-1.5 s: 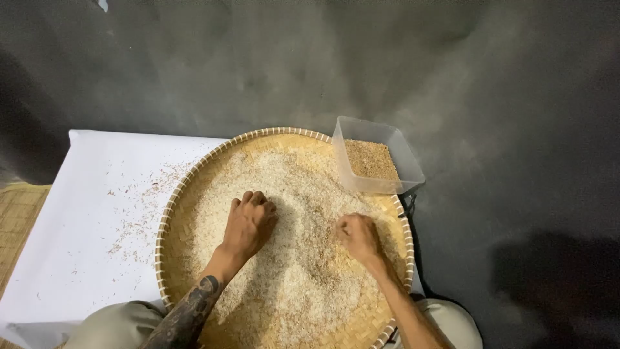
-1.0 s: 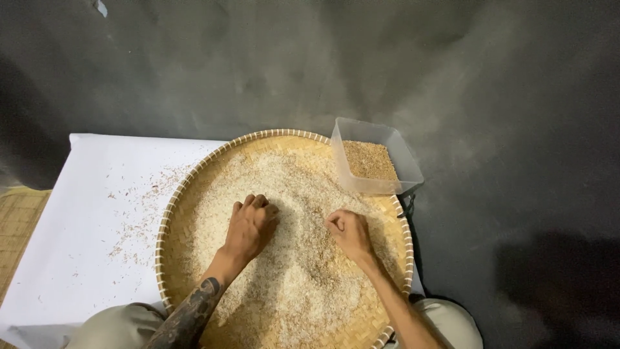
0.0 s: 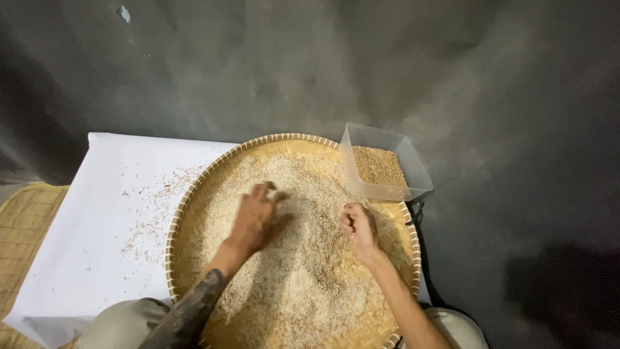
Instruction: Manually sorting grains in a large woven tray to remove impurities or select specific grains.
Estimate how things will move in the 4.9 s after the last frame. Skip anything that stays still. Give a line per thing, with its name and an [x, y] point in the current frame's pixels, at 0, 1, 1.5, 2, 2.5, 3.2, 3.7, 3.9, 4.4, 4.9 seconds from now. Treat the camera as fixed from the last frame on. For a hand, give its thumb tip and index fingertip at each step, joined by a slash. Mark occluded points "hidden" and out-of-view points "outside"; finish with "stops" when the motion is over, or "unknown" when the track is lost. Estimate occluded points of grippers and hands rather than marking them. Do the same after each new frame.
left hand: [293, 215]/[287, 200] [263, 220]/[259, 217] [299, 241]/[297, 227] [255, 224]/[250, 214] [260, 218]/[254, 217] [273, 215]/[271, 211] [289, 222]/[290, 218] [296, 221]/[299, 219] [321, 250]/[320, 254] [313, 240]/[313, 237]
right hand: [348, 208]/[348, 212] [338, 210]/[337, 207] [341, 205]/[339, 208] [316, 214]/[310, 212] [332, 206]/[328, 210] [350, 226]/[345, 220] [347, 231]/[347, 229] [347, 237]/[344, 237] stops

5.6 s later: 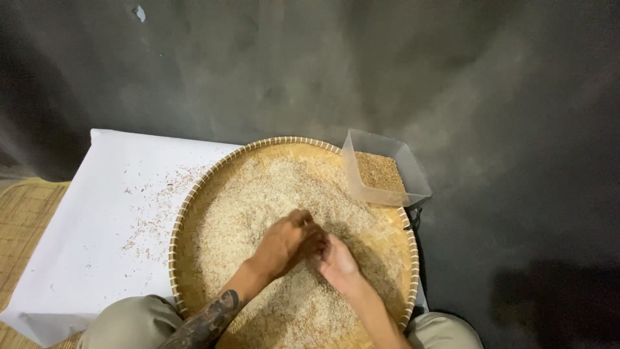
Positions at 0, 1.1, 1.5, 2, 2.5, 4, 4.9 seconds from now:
clear plastic container of brown grains: [384, 170] [384, 170] [384, 170] [384, 170] [384, 170] [395, 170] [396, 176]
left hand: [317, 237]/[317, 233] [280, 237]/[272, 226] [277, 237]/[271, 228] [277, 238]/[270, 228] [282, 238]/[281, 233] [349, 223]/[338, 204] [329, 216]/[320, 199]
right hand: [324, 231]/[316, 233] [344, 238]/[344, 237] [348, 246]/[348, 246] [346, 239]/[345, 238] [341, 247]/[340, 240] [397, 206]/[396, 209] [398, 211]/[397, 216]

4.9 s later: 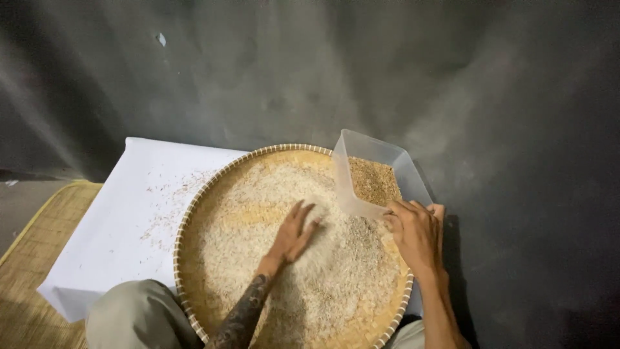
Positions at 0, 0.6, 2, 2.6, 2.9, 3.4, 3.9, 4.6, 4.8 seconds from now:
clear plastic container of brown grains: [381, 179] [385, 182] [377, 184] [379, 186] [361, 184] [250, 176] [244, 179] [256, 179] [259, 183]
left hand: [320, 217]/[316, 202] [295, 187]/[284, 166] [307, 224]/[303, 212] [269, 206]/[256, 183] [325, 223]/[323, 205] [345, 237]/[336, 213] [343, 270]/[337, 240] [294, 286]/[291, 259] [289, 273]/[284, 246]
right hand: [386, 216]/[386, 220] [394, 218]/[393, 219] [386, 220]/[385, 222] [389, 225]/[388, 221] [365, 218]/[361, 214] [251, 215]/[244, 209] [233, 220]/[231, 214] [228, 201]/[238, 229] [232, 203]/[239, 225]

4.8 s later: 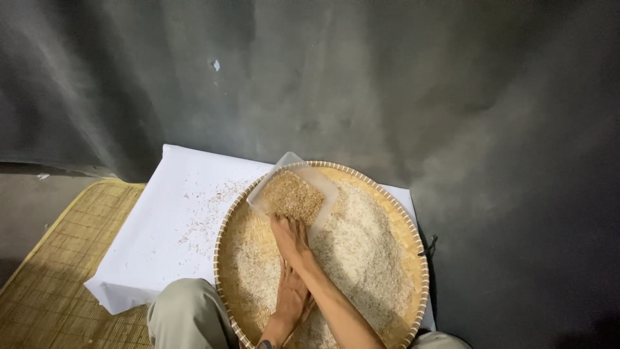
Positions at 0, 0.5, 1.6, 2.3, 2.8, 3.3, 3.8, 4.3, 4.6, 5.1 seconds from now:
left hand: [315, 277]/[312, 253] [294, 272]/[267, 254] [368, 241]/[374, 237] [384, 227]/[388, 235] [370, 250]/[365, 252] [315, 266]/[318, 258] [311, 267]/[315, 255] [314, 265]/[313, 265] [303, 264]/[310, 258] [301, 264]/[312, 258]
right hand: [271, 211]/[274, 231] [294, 234]/[294, 223] [404, 253]/[398, 249] [405, 230]/[400, 231] [383, 247]/[374, 245] [349, 259]/[353, 253] [343, 247]/[343, 247] [362, 260]/[362, 259] [363, 254]/[364, 252] [331, 248]/[333, 247]

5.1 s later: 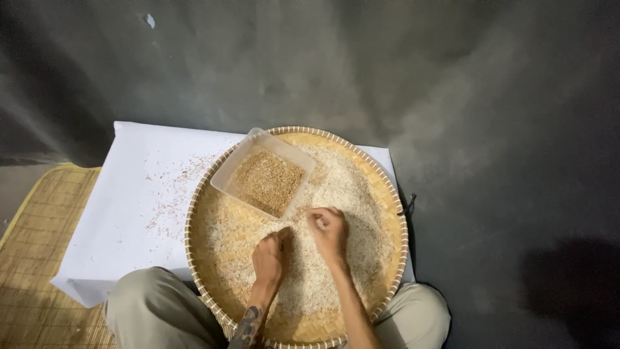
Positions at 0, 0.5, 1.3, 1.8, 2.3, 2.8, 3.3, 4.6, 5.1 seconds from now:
left hand: [279, 236]/[289, 228] [270, 234]/[281, 243] [291, 239]/[289, 240] [303, 228]/[304, 219] [303, 230]/[300, 229] [293, 255]/[294, 257] [316, 257]/[317, 249] [307, 251]/[306, 233] [342, 215]/[330, 202]
right hand: [307, 217]/[309, 216] [312, 215]/[311, 210] [316, 210]/[317, 215] [319, 212]/[315, 213] [340, 243]/[340, 236] [370, 249]/[363, 244] [363, 262]/[362, 259] [319, 177]/[311, 169] [369, 215]/[365, 206]

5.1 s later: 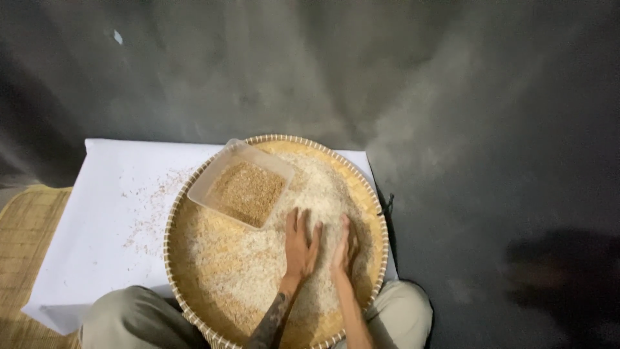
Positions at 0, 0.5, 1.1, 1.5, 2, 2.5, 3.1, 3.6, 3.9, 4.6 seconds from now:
left hand: [320, 222]/[309, 210] [313, 200]/[313, 199] [336, 183]/[347, 173] [340, 183]/[338, 171] [290, 257]/[279, 237] [280, 257]/[275, 235] [280, 240]/[281, 233] [308, 185]/[315, 179] [320, 176]/[329, 168] [328, 171]/[337, 172]
right hand: [347, 220]/[344, 211] [353, 202]/[343, 202] [357, 178]/[347, 174] [337, 180]/[336, 174] [307, 280]/[328, 251] [290, 256]/[299, 233] [321, 236]/[322, 235] [347, 187]/[341, 189] [349, 176]/[340, 174] [347, 171]/[333, 168]

